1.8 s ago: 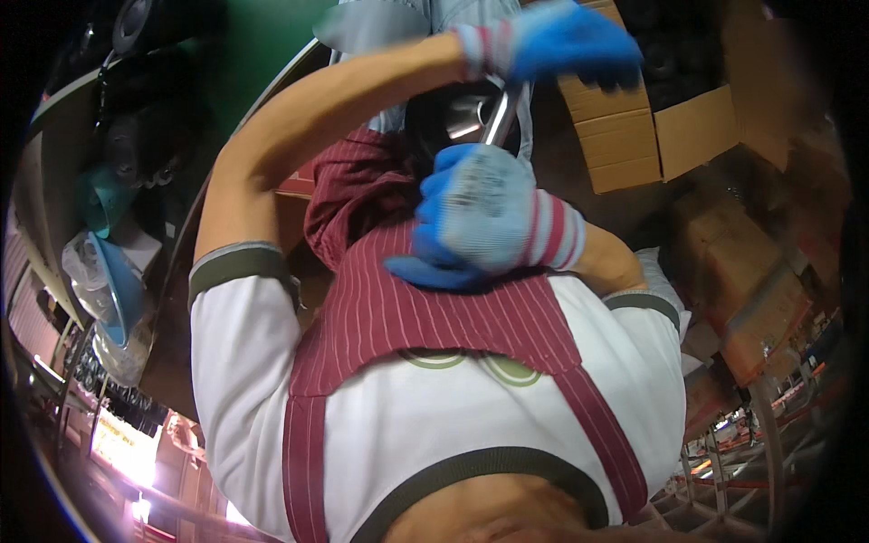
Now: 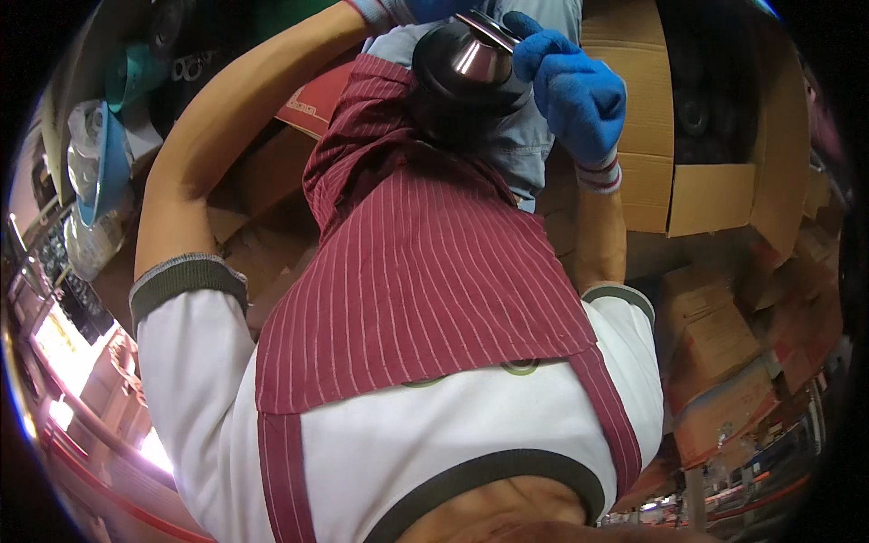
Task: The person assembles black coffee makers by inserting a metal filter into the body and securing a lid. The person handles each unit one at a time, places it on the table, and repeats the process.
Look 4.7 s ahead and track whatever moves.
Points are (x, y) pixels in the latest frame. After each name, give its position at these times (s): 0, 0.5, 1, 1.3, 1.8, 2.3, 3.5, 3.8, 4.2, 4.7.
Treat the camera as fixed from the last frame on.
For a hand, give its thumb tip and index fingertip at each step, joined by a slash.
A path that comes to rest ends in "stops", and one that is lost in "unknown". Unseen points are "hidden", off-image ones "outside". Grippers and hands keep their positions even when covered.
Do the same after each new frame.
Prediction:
steel T-handle socket wrench: (485, 43) (514, 114) outside outside (507, 18) (508, 6) (512, 57) (491, 44) (495, 20) outside
round black screw-on lid: (468, 75) (474, 64) (479, 53) (479, 53) (478, 63) (495, 68) (476, 88) (469, 82) (477, 69) (474, 76)
left hand: outside (655, 46)/(643, 53) outside outside outside (494, 48)/(475, 8) (457, 55)/(513, 37) (455, 59)/(518, 36) (481, 28)/(526, 4) outside
right hand: (546, 95)/(541, 112) (420, 201)/(459, 202) (582, 46)/(576, 9) (661, 36)/outside (644, 36)/(600, 30) outside (619, 64)/(596, 82) (627, 74)/(589, 103) (641, 65)/(607, 31) (455, 154)/(501, 83)

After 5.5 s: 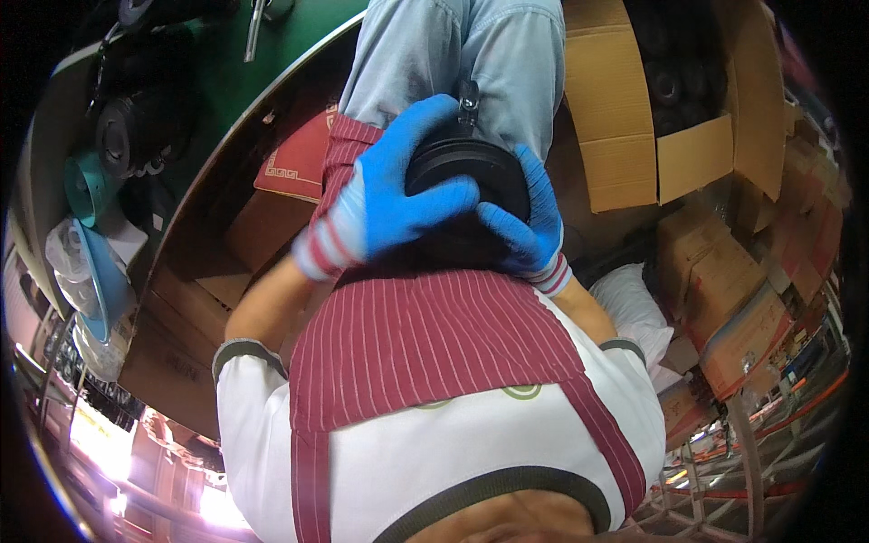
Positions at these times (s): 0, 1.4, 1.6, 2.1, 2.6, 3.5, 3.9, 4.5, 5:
glossy black coffee pot body: (462, 224) (465, 160) (473, 156) (509, 150) (515, 168) (527, 172) (413, 97) hidden hidden
round black screw-on lid: (466, 176) (503, 165) (520, 175) (596, 192) (647, 275) (689, 268) (455, 112) hidden hidden
left hand: (444, 161)/(425, 86) (404, 114)/(430, 68) (409, 105)/(431, 62) (451, 91)/(443, 56) (410, 85)/(476, 96) (226, 166)/(287, 20) (314, 43)/(347, 15) unknown
right hand: (477, 234)/(478, 204) (469, 223)/(485, 119) (481, 209)/(506, 125) (566, 199)/(602, 140) (562, 300)/(630, 206) (673, 259)/(696, 135) (513, 263)/(634, 157) (572, 34)/(581, 2) (521, 19)/outside

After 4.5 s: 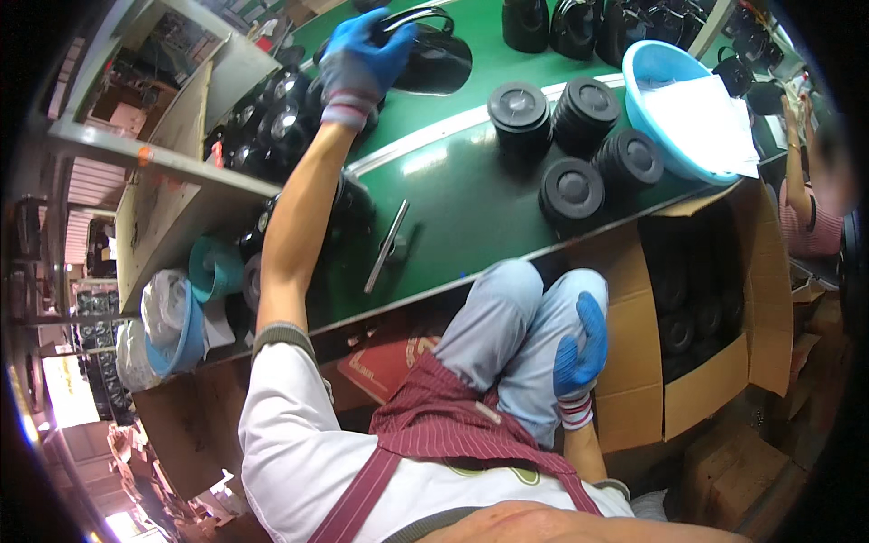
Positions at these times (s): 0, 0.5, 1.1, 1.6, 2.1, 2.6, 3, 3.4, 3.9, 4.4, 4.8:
glossy black coffee pot body: (424, 57) (499, 49) (499, 49) (499, 49) hidden hidden hidden hidden hidden hidden hidden
glossy black coffee pot body: hidden (351, 58) (384, 27) (440, 222) (454, 285) (494, 331) (519, 350) (510, 362) (444, 285) (447, 269) (442, 300)
round black screw-on lid: (572, 187) (572, 187) (572, 187) (572, 187) (572, 187) (572, 187) (572, 187) (572, 187) (572, 187) (573, 181) (486, 307)
left hand: (408, 34)/(389, 17) (481, 11)/outside (372, 31)/(371, 16) (443, 281)/(456, 268) (415, 313)/(420, 282) (436, 308)/(445, 248) (479, 356)/(521, 327) (476, 339)/(503, 296) (436, 298)/(451, 271) (445, 304)/(457, 270) (429, 300)/(457, 270)
right hand: (569, 334)/(583, 304) (542, 319)/(563, 295) (545, 294)/(557, 266) (476, 278)/(473, 250) (487, 382)/(508, 361) (540, 365)/(536, 338) (529, 380)/(535, 348) (536, 385)/(546, 348) (559, 231)/(575, 207) (550, 189)/(590, 164) (468, 371)/(483, 291)

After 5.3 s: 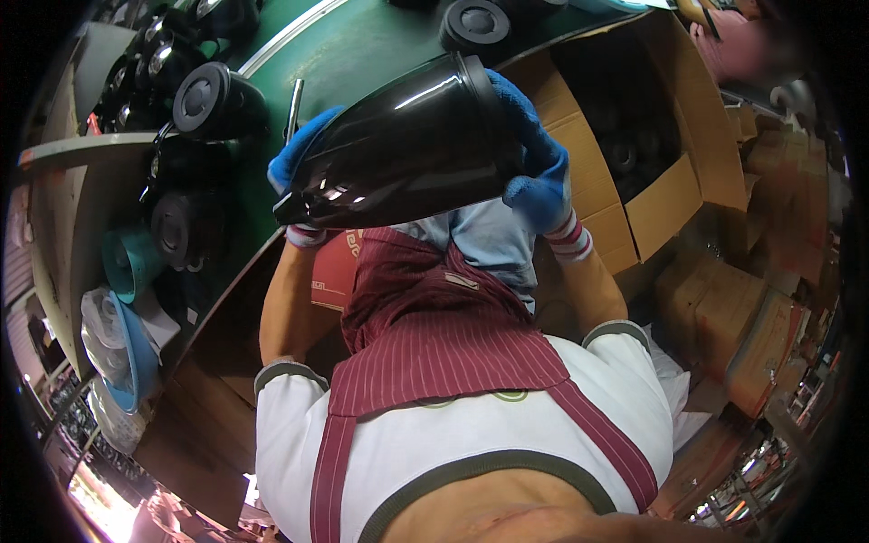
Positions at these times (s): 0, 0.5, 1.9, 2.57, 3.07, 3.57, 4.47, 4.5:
steel T-handle socket wrench: (293, 111) (293, 111) (293, 111) (293, 111) (293, 111) (293, 111) (471, 179) (475, 174)
glossy black coffee pot body: (394, 149) (422, 145) (410, 155) (390, 157) (406, 172) (493, 142) (450, 263) (450, 263)
round black screw-on lid: (494, 122) (514, 116) (510, 122) (500, 134) (532, 162) (413, 190) (470, 219) (473, 216)
left hand: (323, 180)/(333, 142) (350, 143)/(336, 113) (340, 156)/(334, 119) (332, 190)/(321, 137) (343, 207)/(340, 167) (436, 203)/(436, 122) (449, 204)/(438, 146) (455, 208)/(445, 149)
right hand: (504, 209)/(492, 95) (526, 123)/(509, 60) (517, 151)/(505, 71) (508, 181)/(494, 77) (545, 242)/(529, 98) (564, 153)/(529, 111) (497, 144)/(486, 118) (482, 143)/(472, 116)

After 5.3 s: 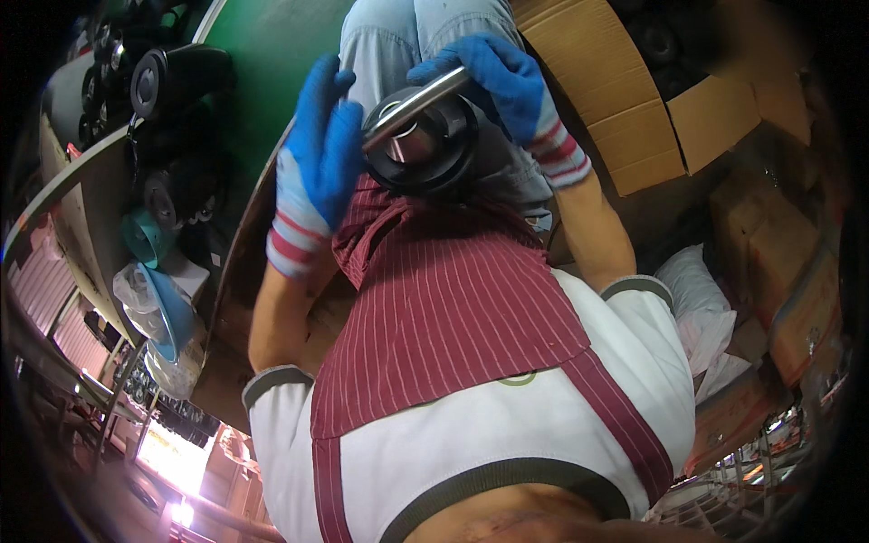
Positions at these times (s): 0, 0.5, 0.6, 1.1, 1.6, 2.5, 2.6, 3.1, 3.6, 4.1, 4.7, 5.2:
steel T-handle socket wrench: (410, 119) (432, 119) (433, 121) (409, 127) (391, 114) (263, 71) (268, 70) (263, 65) stops
glossy black coffee pot body: (421, 179) (421, 179) (421, 179) (421, 179) (421, 179) (424, 164) (428, 168) (437, 223) (446, 245) (444, 259) (432, 165) hidden
round black screw-on lid: (420, 144) (435, 142) (435, 143) (416, 152) (397, 135) (431, 133) (441, 138) (433, 188) (449, 198) (449, 248) (445, 106) hidden
left hand: (370, 120)/(346, 68) (372, 99)/(374, 44) (378, 102)/(377, 53) (476, 6)/(484, 53) (473, 3)/(490, 26) (274, 76)/(255, 74) (276, 79)/(249, 77) (324, 167)/(411, 143) (391, 161)/(402, 122) (352, 187)/(409, 137) (312, 169)/(337, 83) unknown
right hand: (473, 52)/(438, 59) (529, 74)/(481, 95) (530, 67)/(485, 103) (474, 247)/(480, 233) (430, 249)/(408, 227) (427, 193)/(409, 125) (439, 196)/(419, 130) (483, 235)/(432, 167) (464, 248)/(428, 185) (480, 278)/(517, 230) (481, 170)/(487, 75) outside

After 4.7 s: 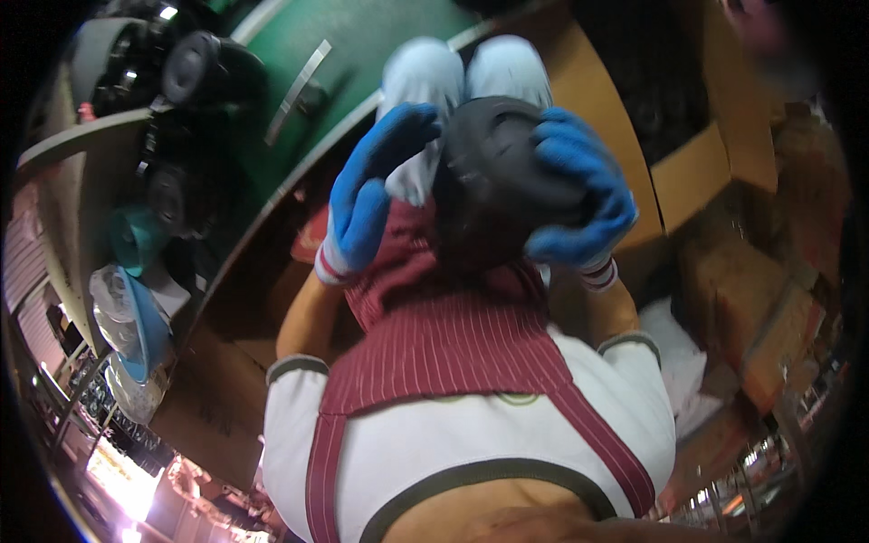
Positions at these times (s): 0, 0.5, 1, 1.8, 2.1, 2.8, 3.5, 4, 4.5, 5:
glossy black coffee pot body: (486, 210) outside outside hidden hidden hidden hidden hidden hidden hidden
glossy black coffee pot body: hidden outside outside (369, 6) (359, 79) (354, 95) (361, 97) (373, 79) (376, 76) (349, 90)
round black screw-on lid: hidden outside outside outside outside outside (442, 49) (469, 19) (483, 39) (466, 40)
left hand: (386, 192)/(409, 117) outside outside (267, 55)/(239, 21) (345, 145)/(333, 96) (358, 127)/(347, 97) (320, 117)/(301, 80) (333, 121)/(323, 82) (315, 98)/(289, 52) (319, 106)/(291, 62)
right hand: (537, 218)/(555, 141) outside (473, 5)/outside (413, 59)/(411, 6) (424, 120)/(447, 52) outside (451, 110)/outside (463, 65)/outside (491, 40)/(464, 1) (516, 41)/(451, 4)

